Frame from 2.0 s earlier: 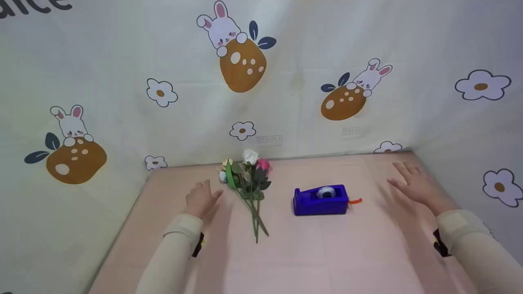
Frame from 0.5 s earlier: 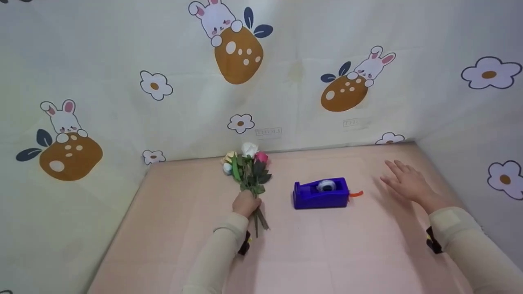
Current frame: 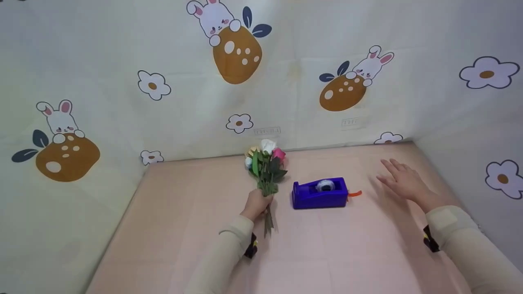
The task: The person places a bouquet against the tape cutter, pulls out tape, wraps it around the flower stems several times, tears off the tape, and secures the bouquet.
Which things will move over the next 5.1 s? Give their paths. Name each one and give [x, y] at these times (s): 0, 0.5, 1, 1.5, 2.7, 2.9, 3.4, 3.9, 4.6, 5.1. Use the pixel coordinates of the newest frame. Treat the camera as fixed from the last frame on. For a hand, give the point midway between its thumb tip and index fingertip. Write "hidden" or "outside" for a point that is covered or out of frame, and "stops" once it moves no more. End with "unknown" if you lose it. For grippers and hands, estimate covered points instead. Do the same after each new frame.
left hand: [268, 200] [279, 203] [279, 205] [275, 198] [296, 186] [299, 188] [300, 189] [299, 187] [284, 185] [266, 187]
right hand: [377, 171] [377, 172] [373, 172] [336, 177] [293, 203] stops

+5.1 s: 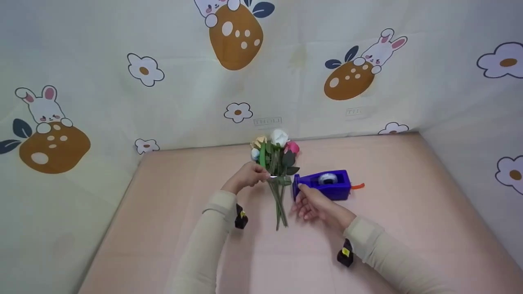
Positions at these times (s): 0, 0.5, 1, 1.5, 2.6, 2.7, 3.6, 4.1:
bouquet of artificial roses: [276, 163] [276, 163] [276, 163] [276, 163] [276, 163] [276, 163] [270, 164] [257, 160]
left hand: [266, 179] [267, 182] [268, 188] [271, 191] [272, 191] [272, 191] [269, 190] [262, 186]
right hand: [296, 195] [296, 196] [295, 196] [296, 195] [285, 211] [282, 214] [276, 206] [271, 200]

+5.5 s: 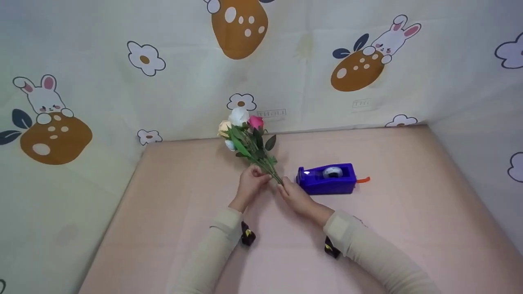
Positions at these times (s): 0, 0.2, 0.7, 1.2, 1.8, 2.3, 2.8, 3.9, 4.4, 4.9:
bouquet of artificial roses: [254, 149] [254, 146] [257, 150] [256, 151] [257, 148] [259, 146] [257, 149] [253, 153] [258, 151] [265, 152]
left hand: [263, 178] [269, 180] [274, 176] [272, 177] [272, 177] [276, 172] [279, 168] [283, 172] stops
right hand: [275, 189] [275, 186] [278, 188] [280, 188] [277, 192] [278, 191] [283, 191] [287, 188] stops

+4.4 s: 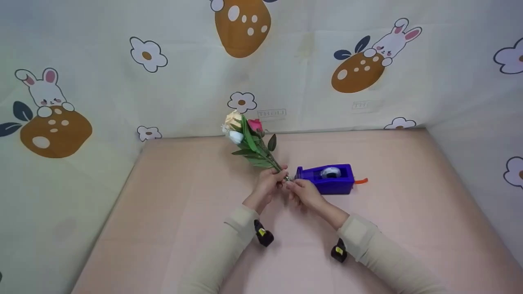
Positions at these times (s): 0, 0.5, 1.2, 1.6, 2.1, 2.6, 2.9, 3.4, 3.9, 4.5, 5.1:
bouquet of artificial roses: [257, 149] [265, 151] [275, 142] [276, 140] [280, 137] [282, 140] [282, 139] [284, 138] [285, 140] [281, 140] [277, 146]
left hand: [283, 172] [286, 172] [290, 175] [291, 172] [291, 174] [296, 171] [297, 173] [295, 169] [294, 172] [289, 172] [285, 175]
right hand: [284, 189] [287, 188] [286, 188] [291, 184] [291, 184] [295, 180] [295, 179] [296, 184] [306, 190] [312, 193] [310, 190]

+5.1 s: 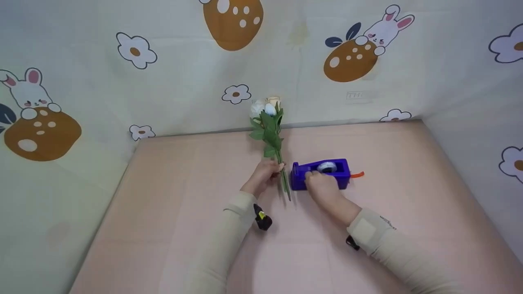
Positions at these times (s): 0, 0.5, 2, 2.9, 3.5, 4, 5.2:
bouquet of artificial roses: [272, 138] [272, 138] [273, 146] [266, 118] [265, 124] [264, 128] [250, 132]
left hand: [281, 167] [282, 168] [283, 176] [270, 156] [270, 161] [274, 166] [275, 159]
right hand: [307, 181] [297, 174] [296, 175] [275, 160] [275, 171] [268, 174] [280, 168]

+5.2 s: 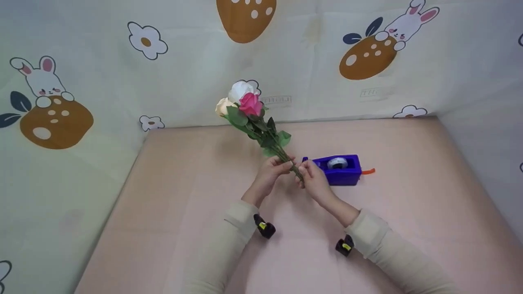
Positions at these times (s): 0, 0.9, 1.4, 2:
bouquet of artificial roses: [264, 135] [274, 136] [250, 136] [223, 143]
left hand: [290, 163] [289, 175] [271, 166] [220, 176]
right hand: [296, 172] [288, 185] [303, 182] [378, 156]

